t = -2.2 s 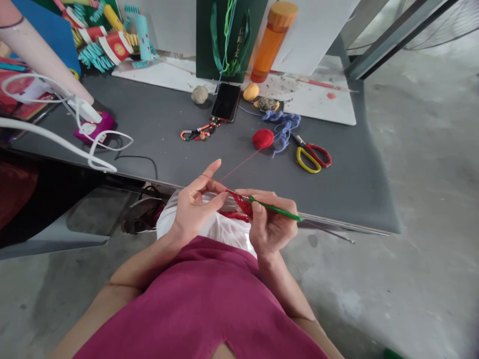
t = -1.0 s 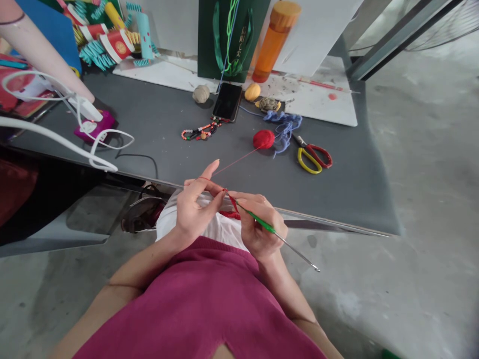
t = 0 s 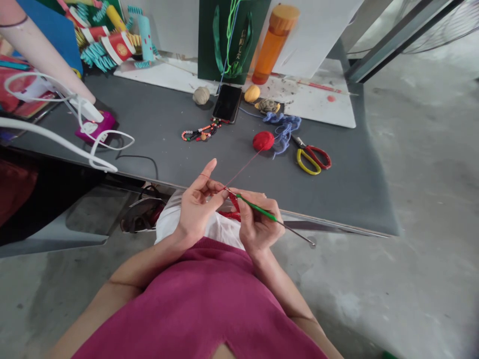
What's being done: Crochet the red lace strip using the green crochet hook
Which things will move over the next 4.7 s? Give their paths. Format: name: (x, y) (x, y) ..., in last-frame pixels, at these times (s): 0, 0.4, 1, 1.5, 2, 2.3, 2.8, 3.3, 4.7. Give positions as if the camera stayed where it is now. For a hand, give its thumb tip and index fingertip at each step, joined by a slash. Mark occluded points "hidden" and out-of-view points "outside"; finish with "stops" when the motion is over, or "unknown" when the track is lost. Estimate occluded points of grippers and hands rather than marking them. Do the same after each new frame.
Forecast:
green crochet hook: (261, 210) (262, 208) (252, 208) (272, 200) (275, 199) (279, 198) (267, 190) (262, 192) (266, 189)
left hand: (232, 192)/(218, 159) (232, 190)/(219, 159) (232, 194)/(229, 169) (230, 194)/(227, 170) (231, 195)/(225, 163) (232, 196)/(228, 168) (234, 198)/(230, 172) (234, 195)/(234, 172) (232, 202)/(236, 176)
right hand: (239, 199)/(237, 200) (242, 198)/(238, 196) (234, 199)/(234, 199) (254, 196)/(252, 194) (257, 196)/(254, 195) (262, 195)/(257, 195) (256, 188)/(251, 192) (249, 188)/(246, 191) (257, 187)/(250, 191)

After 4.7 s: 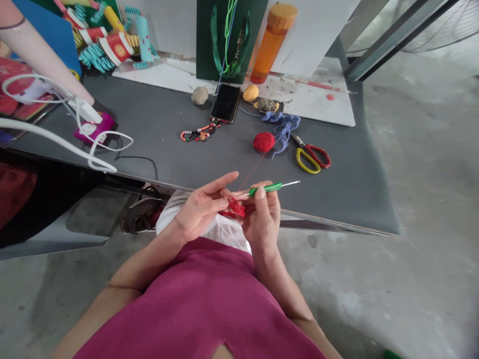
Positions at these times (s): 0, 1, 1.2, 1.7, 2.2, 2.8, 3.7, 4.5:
green crochet hook: (265, 188) (256, 193) (257, 193) (255, 211) (259, 216) (283, 205) (253, 189) (236, 188)
red lace strip: (234, 207) (236, 204) (236, 205) (232, 216) (232, 219) (234, 222) (231, 207) (217, 201)
left hand: (231, 202)/(234, 176) (234, 196)/(228, 173) (231, 194)/(228, 172) (233, 204)/(219, 165) (233, 208)/(227, 173) (229, 209)/(230, 179) (228, 189)/(231, 175) (206, 183)/(206, 160)
right hand: (256, 187)/(249, 191) (238, 191)/(236, 191) (240, 191)/(240, 191) (236, 204)/(231, 203) (238, 208)/(237, 209) (268, 201)/(262, 201) (239, 189)/(236, 188) (219, 193)/(222, 178)

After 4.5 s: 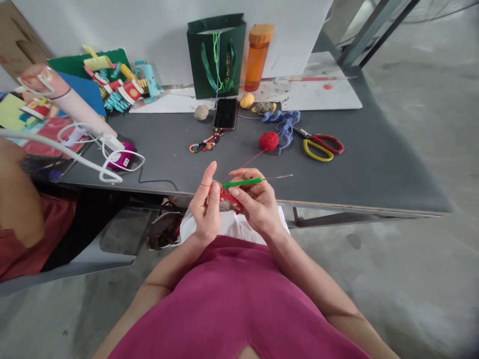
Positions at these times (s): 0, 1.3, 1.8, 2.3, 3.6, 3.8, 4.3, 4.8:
green crochet hook: (244, 182) (181, 170) (181, 171) (184, 172) (244, 188) (244, 192) (247, 189) (246, 188)
red lace strip: (229, 197) (227, 187) (233, 188) (236, 187) (226, 204) (227, 204) (229, 202) (230, 200)
left hand: (215, 182)/(214, 164) (155, 177)/(150, 159) (153, 178)/(146, 161) (156, 179)/(151, 160) (217, 195)/(205, 163) (218, 194)/(200, 157) (218, 192)/(206, 159) (221, 190)/(212, 160)
right hand: (228, 188)/(230, 176) (272, 179)/(279, 180) (285, 177)/(295, 179) (281, 173)/(295, 175) (230, 189)/(225, 189) (229, 191)/(226, 191) (228, 189)/(232, 190) (230, 192)/(236, 188)

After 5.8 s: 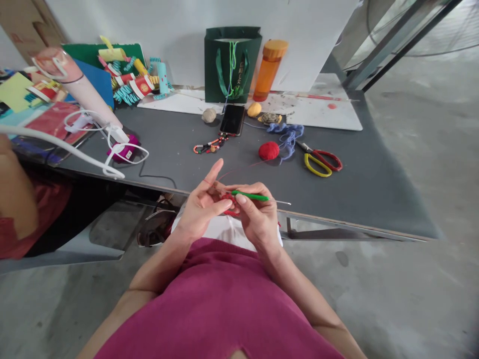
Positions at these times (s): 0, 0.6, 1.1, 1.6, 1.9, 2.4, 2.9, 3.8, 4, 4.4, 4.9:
green crochet hook: (251, 196) (253, 191) (253, 193) (251, 194) (252, 194) (258, 190) (264, 184) (271, 179) (274, 182) (271, 197) (263, 219)
red lace strip: (229, 203) (231, 204) (230, 203) (229, 207) (229, 206) (232, 205) (232, 206) (232, 210) stops
left hand: (233, 203)/(224, 159) (236, 200)/(215, 157) (232, 196)/(206, 153) (230, 194)/(218, 160) (231, 196)/(217, 159) (235, 199)/(218, 160) (235, 200)/(220, 161) (231, 204)/(227, 163) (232, 204)/(225, 162) stops
right hand: (236, 195)/(240, 195) (241, 192)/(243, 192) (239, 194)/(242, 192) (235, 195)/(240, 192) (238, 196)/(243, 193) (245, 191)/(245, 192) (253, 185)/(251, 186) (257, 186)/(258, 185) (257, 189)/(259, 189) (248, 198)/(240, 199) (240, 211)/(236, 209)

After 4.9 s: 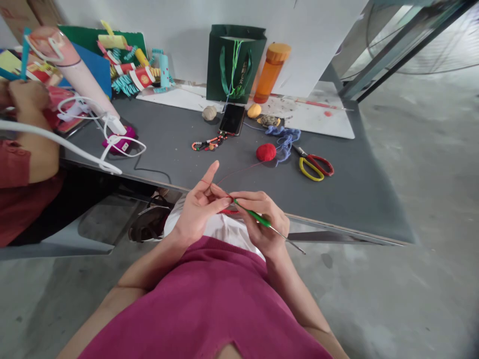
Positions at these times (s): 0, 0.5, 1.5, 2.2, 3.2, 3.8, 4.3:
green crochet hook: (258, 216) (273, 206) (286, 194) (282, 189) (273, 194) (276, 186) (273, 185)
left hand: (233, 199)/(221, 161) (237, 202)/(235, 176) (235, 202)/(231, 169) (234, 207)/(240, 181) (239, 204)/(223, 158) (241, 210)/(239, 166) (238, 210)/(242, 174)
right hand: (236, 208)/(233, 206) (248, 201)/(251, 200) (268, 193)/(267, 195) (271, 189)/(268, 194) (259, 195)/(257, 194) (267, 189)/(262, 192) (266, 188)/(260, 191)

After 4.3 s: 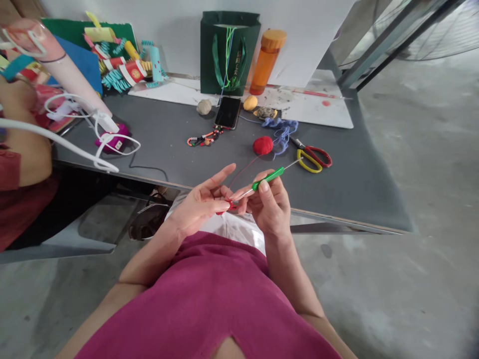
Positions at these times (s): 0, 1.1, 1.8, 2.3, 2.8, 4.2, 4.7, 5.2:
green crochet hook: (268, 178) (267, 206) (269, 204) (261, 212) (271, 204) (275, 209) (283, 191) (268, 182)
left hand: (232, 205)/(236, 168) (233, 198)/(223, 158) (232, 199)/(233, 172) (233, 195)/(215, 154) (234, 198)/(209, 151) (230, 193)/(213, 152) (230, 198)/(228, 164) (233, 200)/(235, 171)
right hand: (260, 181)/(255, 185) (241, 206)/(237, 201) (247, 201)/(246, 200) (236, 202)/(237, 199) (249, 200)/(252, 200) (250, 205)/(251, 199) (267, 192)/(262, 194) (258, 182)/(251, 188)

